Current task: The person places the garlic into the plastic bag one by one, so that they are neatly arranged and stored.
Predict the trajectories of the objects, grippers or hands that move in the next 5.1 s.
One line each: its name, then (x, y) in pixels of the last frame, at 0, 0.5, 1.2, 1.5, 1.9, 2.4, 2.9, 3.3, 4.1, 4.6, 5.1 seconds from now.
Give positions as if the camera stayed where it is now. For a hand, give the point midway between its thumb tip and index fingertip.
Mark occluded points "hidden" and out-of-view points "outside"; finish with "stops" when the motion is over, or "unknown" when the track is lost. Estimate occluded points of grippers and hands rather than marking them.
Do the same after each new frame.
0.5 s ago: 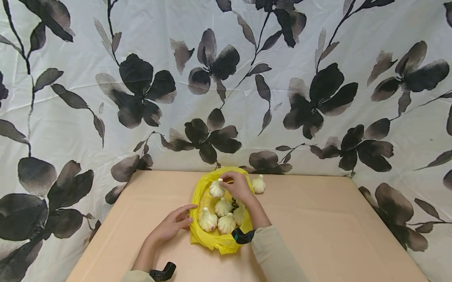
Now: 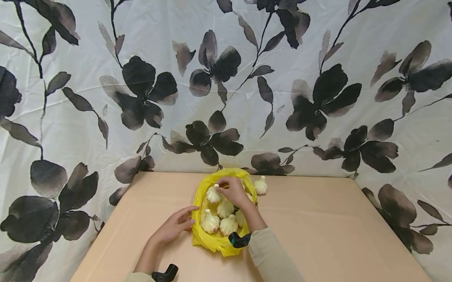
white garlic bulb: (214, 194) (211, 199) (209, 206) stops
right hand: (214, 188) (212, 192) (213, 191) (216, 188) (220, 186) (227, 184) (234, 183) (241, 181) (256, 184) (262, 188) (268, 188)

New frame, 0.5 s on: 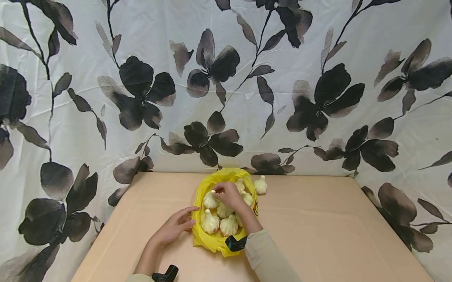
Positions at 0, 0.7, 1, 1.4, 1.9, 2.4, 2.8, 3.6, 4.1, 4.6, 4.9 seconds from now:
left hand: (195, 216) (195, 216) (195, 216) (195, 216) (195, 217) (195, 217) (196, 216) (195, 219) (189, 222) stops
right hand: (210, 194) (212, 193) (214, 191) (219, 188) (226, 186) (232, 185) (240, 183) (256, 187) (261, 191) (268, 191) (266, 190)

